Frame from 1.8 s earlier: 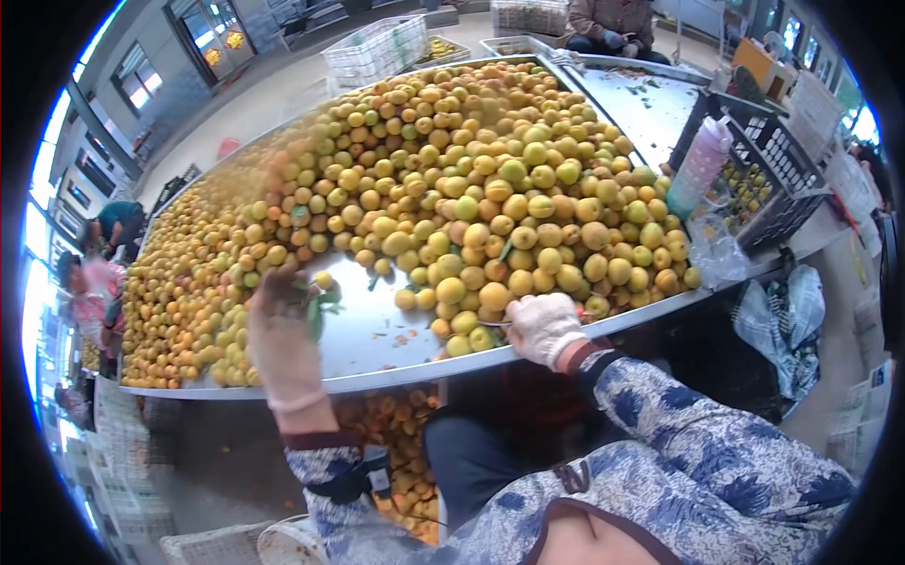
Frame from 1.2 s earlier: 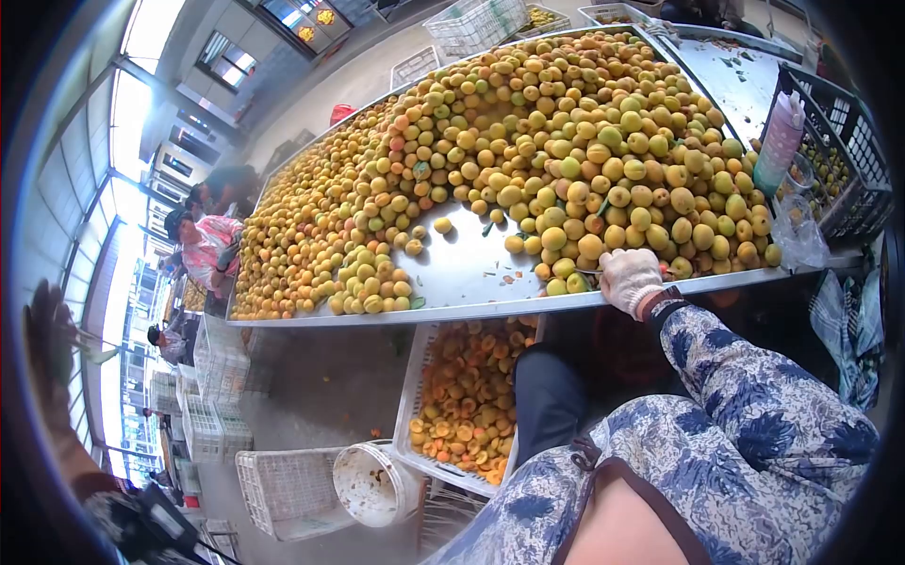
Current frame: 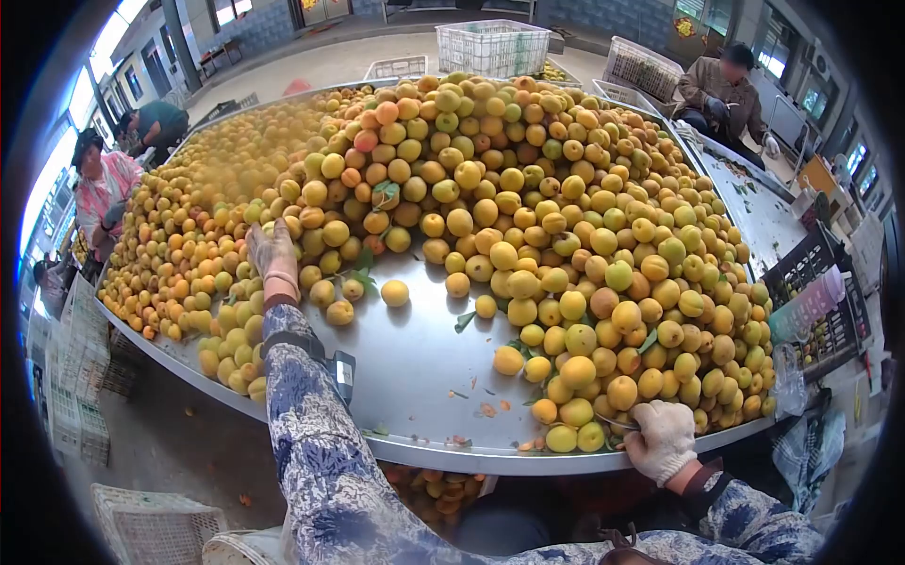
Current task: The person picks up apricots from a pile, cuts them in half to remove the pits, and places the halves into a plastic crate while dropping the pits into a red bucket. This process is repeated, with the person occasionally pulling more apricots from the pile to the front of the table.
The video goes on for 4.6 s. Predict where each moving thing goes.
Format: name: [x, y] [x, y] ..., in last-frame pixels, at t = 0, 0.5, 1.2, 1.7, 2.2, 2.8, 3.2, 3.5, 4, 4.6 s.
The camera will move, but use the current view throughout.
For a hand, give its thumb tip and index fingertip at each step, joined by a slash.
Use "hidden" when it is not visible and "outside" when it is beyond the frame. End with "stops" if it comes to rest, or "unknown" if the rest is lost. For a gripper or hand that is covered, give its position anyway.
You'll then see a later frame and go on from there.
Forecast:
left hand: [280, 218]/[256, 220] [426, 288]/[411, 291] [321, 251]/[303, 250] [296, 258]/[280, 259] [351, 256]/[354, 270] [393, 229]/[368, 205] [363, 196]/[352, 196] [395, 194]/[369, 210] [429, 239]/[415, 244] [501, 369]/[505, 358]

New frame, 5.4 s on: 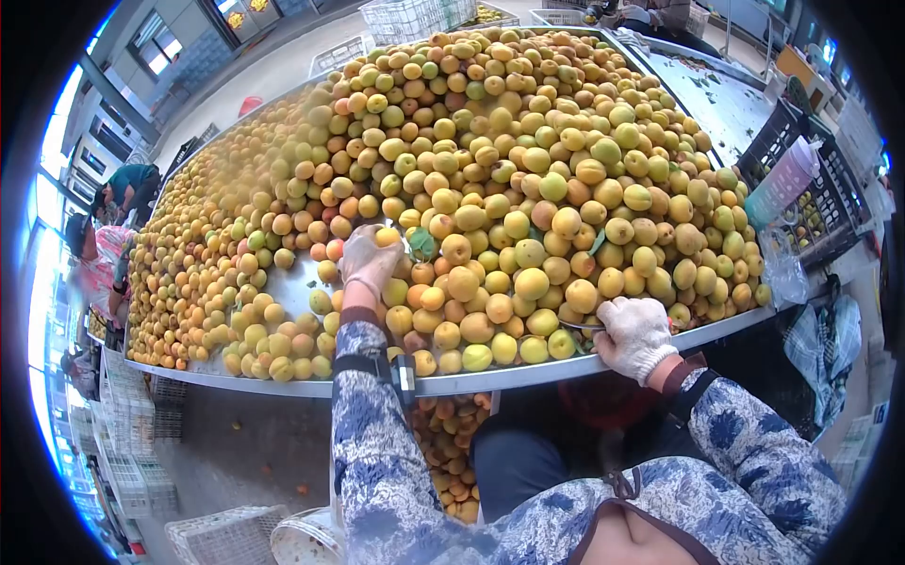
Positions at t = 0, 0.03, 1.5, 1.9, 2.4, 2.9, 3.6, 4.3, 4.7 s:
red-handled curved knife: [588, 326] [588, 327] [607, 465] [690, 498] [673, 499] [643, 476] [646, 469] [666, 515] [650, 530]
yellow-orange apricot: [386, 237] [384, 239] [589, 511] [644, 507] [659, 488] [627, 448] [633, 448] [656, 497] [629, 528]
left hand: [399, 244]/[380, 230] [400, 245]/[381, 232] [594, 521]/[588, 487] [643, 522]/[638, 481] [585, 487]/[574, 457] [429, 340]/[394, 344] outside [573, 526]/[567, 484] [602, 514]/[625, 495]
right hand: [603, 333]/[611, 324] [603, 334]/[611, 324] [611, 487]/[612, 469] [694, 477]/[685, 476] [674, 480]/[655, 487] [636, 439]/[624, 448] [641, 441]/[632, 445] [665, 500]/[654, 493] [637, 564]/[647, 525]

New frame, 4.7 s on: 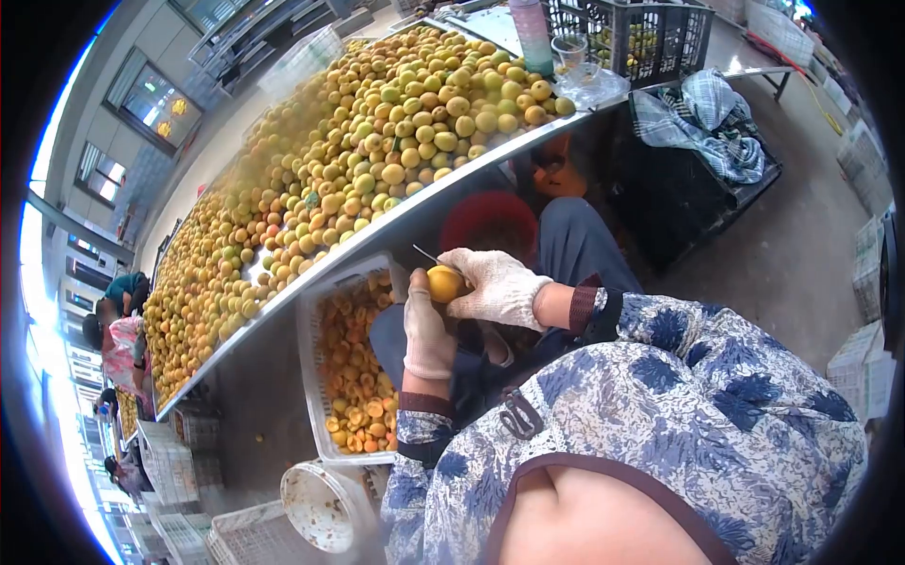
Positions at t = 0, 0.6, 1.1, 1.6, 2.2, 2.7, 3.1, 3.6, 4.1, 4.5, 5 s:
red-handled curved knife: [430, 257] [500, 285] [473, 258] [470, 268] [465, 274] [476, 285] [466, 286] [466, 282] [468, 269] [458, 279] [459, 278]
yellow-orange apricot: [444, 284] [432, 283] [460, 276] [454, 282] [452, 284] [460, 296] [422, 280] [434, 274] [444, 269] [419, 264] [429, 271]
left hand: [411, 276]/[445, 268] [405, 283]/[435, 269] [444, 284]/[463, 265] [436, 280]/[457, 265] [447, 268]/[451, 266] [447, 276]/[457, 284] [388, 272]/[421, 256] [430, 274]/[433, 252] [471, 266]/[443, 246] [401, 261]/[429, 250] [412, 264]/[429, 254]
right hand: [450, 304]/[446, 267] [483, 289]/[484, 290] [465, 289]/[456, 271] [474, 286]/[453, 240] [464, 292]/[453, 254] [477, 324]/[482, 321] [462, 313]/[454, 299] [471, 289]/[463, 261] [466, 287]/[454, 281] [451, 291]/[442, 265] [466, 285]/[454, 264]

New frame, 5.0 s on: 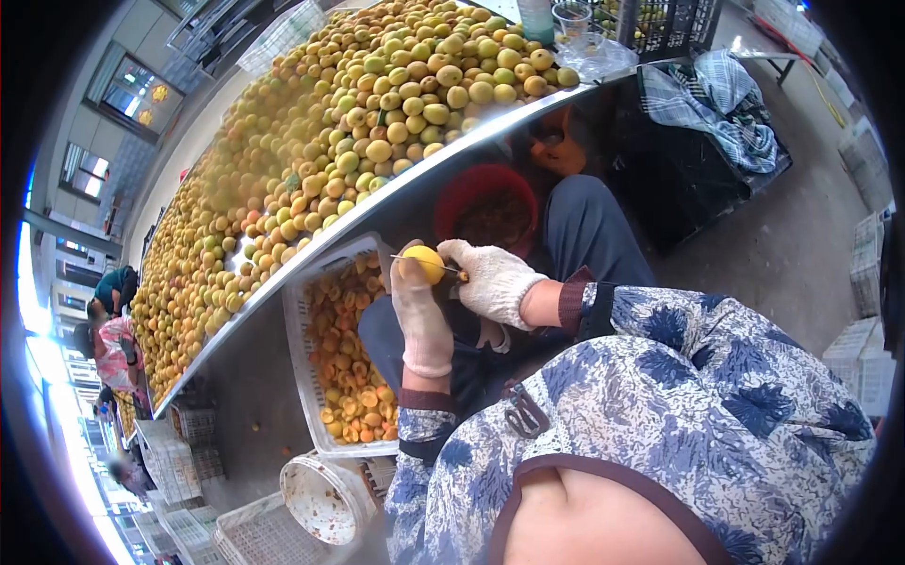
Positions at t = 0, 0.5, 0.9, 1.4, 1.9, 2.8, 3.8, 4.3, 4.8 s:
red-handled curved knife: [455, 271] [452, 279] [471, 284] [491, 289] [486, 292] [506, 206] [376, 200] [401, 182] [481, 144]
yellow-orange apricot: [421, 266] [424, 265] [447, 273] [463, 280] [465, 289] [449, 288] [413, 293] [433, 290] [470, 276]
apricot pit: hidden hidden hidden hidden hidden hidden [414, 292] [433, 288] [469, 274]
left hand: [402, 260]/[420, 245] [384, 264]/[430, 245] [454, 262]/[451, 259] [484, 280]/[466, 264] [474, 301]/[461, 270] [429, 275]/[442, 269] [381, 278]/[416, 269] [401, 274]/[432, 265] [443, 265]/[470, 243]
right hand: [463, 280]/[448, 255] [460, 280]/[450, 255] [476, 283]/[468, 262] [479, 297]/[473, 288] [489, 313]/[468, 298] [482, 163]/[493, 161] [353, 186]/[352, 213] [375, 183]/[378, 210] [455, 130]/[445, 163]

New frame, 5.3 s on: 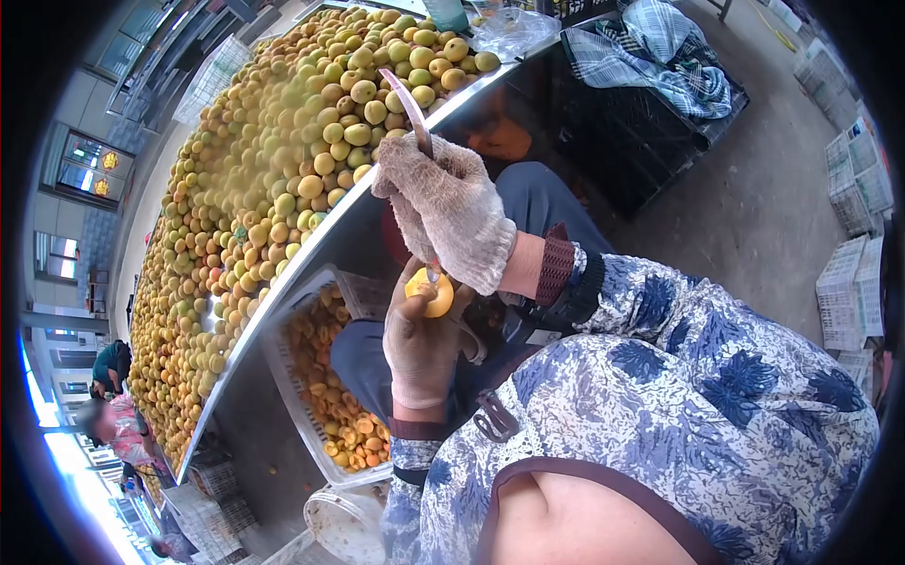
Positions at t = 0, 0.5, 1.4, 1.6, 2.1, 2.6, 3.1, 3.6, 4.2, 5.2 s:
red-handled curved knife: [424, 150] [390, 179] [377, 167] [348, 211] [390, 233] [387, 318] [398, 216] [471, 273] [440, 262] hidden
yellow-orange apricot: [430, 294] [432, 306] [432, 319] [447, 335] [386, 302] [364, 298] [319, 339] [353, 424] [397, 458] [364, 466]
apricot pit: hidden hidden hidden hidden [384, 303] [371, 259] [360, 214] hidden hidden hidden
left hand: [414, 292]/[429, 253] [456, 304]/[436, 284] [433, 295]/[437, 288] [447, 296]/[457, 290] [344, 297]/[377, 267] [340, 308]/[356, 281] [294, 341]/[297, 326] [356, 409]/[349, 412] [389, 455]/[390, 443] [355, 465]/[352, 462]
right hand: [389, 150]/[383, 183] [355, 197]/[348, 221] [347, 177]/[354, 233] [334, 241]/[353, 285] [353, 255]/[343, 229] [381, 325]/[368, 307] [361, 215]/[373, 212] [444, 258]/[453, 261] [400, 239]/[403, 234] [323, 208]/[320, 197]

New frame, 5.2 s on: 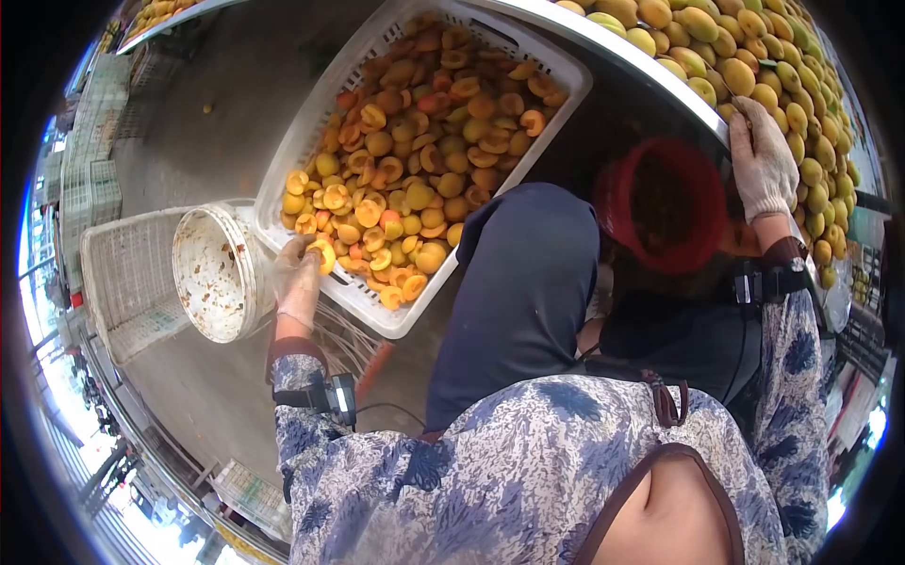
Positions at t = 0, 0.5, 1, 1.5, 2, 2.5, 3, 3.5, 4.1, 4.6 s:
yellow-orange apricot: [321, 257] [433, 248] [437, 246] [434, 238] hidden hidden hidden hidden hidden hidden
left hand: [313, 248]/[311, 236] [424, 243]/[423, 229] [432, 243]/[424, 219] [431, 239]/[422, 222] [439, 200]/[431, 196] [386, 124]/[354, 112] [441, 134]/[419, 97] [383, 108]/[359, 94] outside outside
right hand: [737, 116]/[739, 100] [735, 113]/[738, 103] [735, 112]/[738, 106] [736, 112]/[740, 107] [737, 113]/[741, 107] [737, 113]/[744, 109] [737, 114]/[744, 109] [747, 112]/[755, 123] stops

